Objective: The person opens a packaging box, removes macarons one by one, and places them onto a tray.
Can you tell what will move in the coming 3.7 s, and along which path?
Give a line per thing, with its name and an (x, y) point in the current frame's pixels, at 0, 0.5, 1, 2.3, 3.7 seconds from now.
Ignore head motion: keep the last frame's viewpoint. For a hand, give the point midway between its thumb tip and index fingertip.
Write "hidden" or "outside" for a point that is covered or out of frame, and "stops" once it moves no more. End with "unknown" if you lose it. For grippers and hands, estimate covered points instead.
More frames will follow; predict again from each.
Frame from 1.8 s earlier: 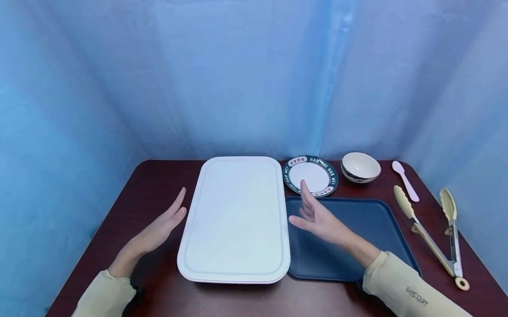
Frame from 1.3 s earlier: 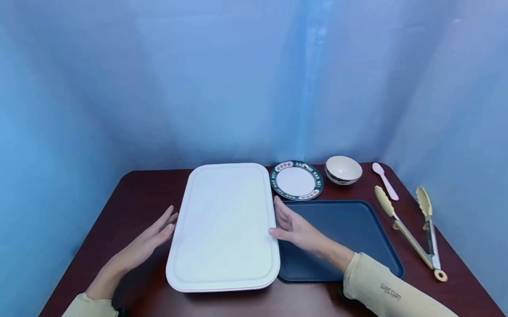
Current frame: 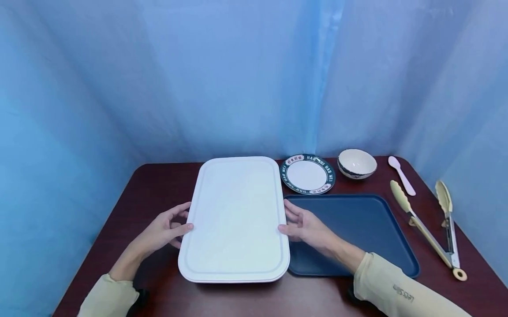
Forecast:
white rectangular box lid: (237, 217) (237, 217) (237, 218) (237, 216) (227, 205)
left hand: (199, 215) (200, 216) (199, 216) (198, 215) (188, 203)

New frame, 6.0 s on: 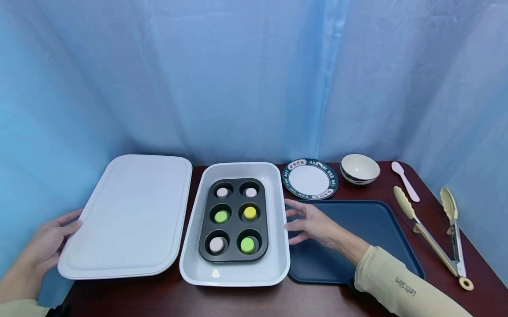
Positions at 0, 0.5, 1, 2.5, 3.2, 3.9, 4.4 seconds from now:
white rectangular box lid: hidden hidden (145, 219) hidden (157, 221) stops

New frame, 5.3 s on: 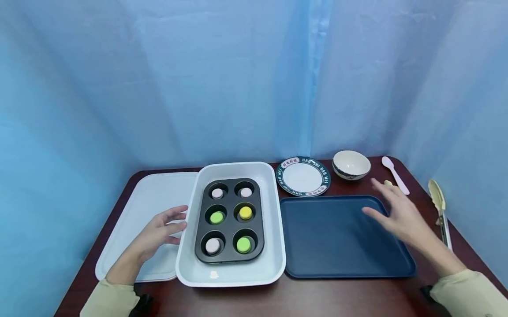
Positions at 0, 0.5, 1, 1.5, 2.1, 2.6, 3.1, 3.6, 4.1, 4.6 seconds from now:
metal tongs with cream tips: (437, 220) (437, 220) (437, 220) (437, 220) (421, 224) (417, 224) (405, 207) (354, 188) (311, 190) (294, 186)
right hand: (369, 194) (414, 212) (424, 217) (428, 223) (431, 232) (430, 232) (418, 212) (371, 197) (328, 193) (308, 189)

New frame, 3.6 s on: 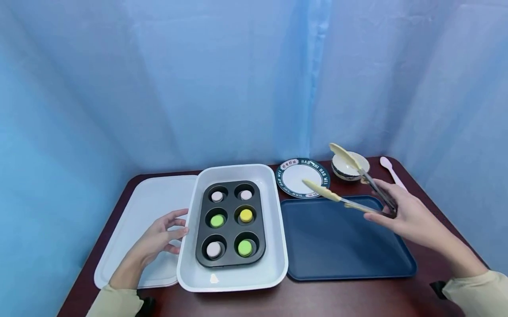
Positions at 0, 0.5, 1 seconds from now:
metal tongs with cream tips: (361, 194) (318, 194) (300, 191)
right hand: (371, 198) (328, 194) (309, 191)

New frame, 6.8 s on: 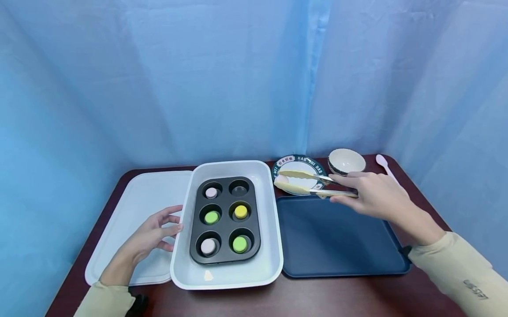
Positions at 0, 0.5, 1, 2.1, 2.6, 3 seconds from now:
metal tongs with cream tips: (322, 186) (334, 203) (337, 210) (338, 212) (328, 196) (290, 177)
pale pink macaron: (280, 180) (293, 200) (297, 206) stops
right hand: (333, 189) (343, 206) (344, 212) (346, 214) (335, 199) (302, 181)

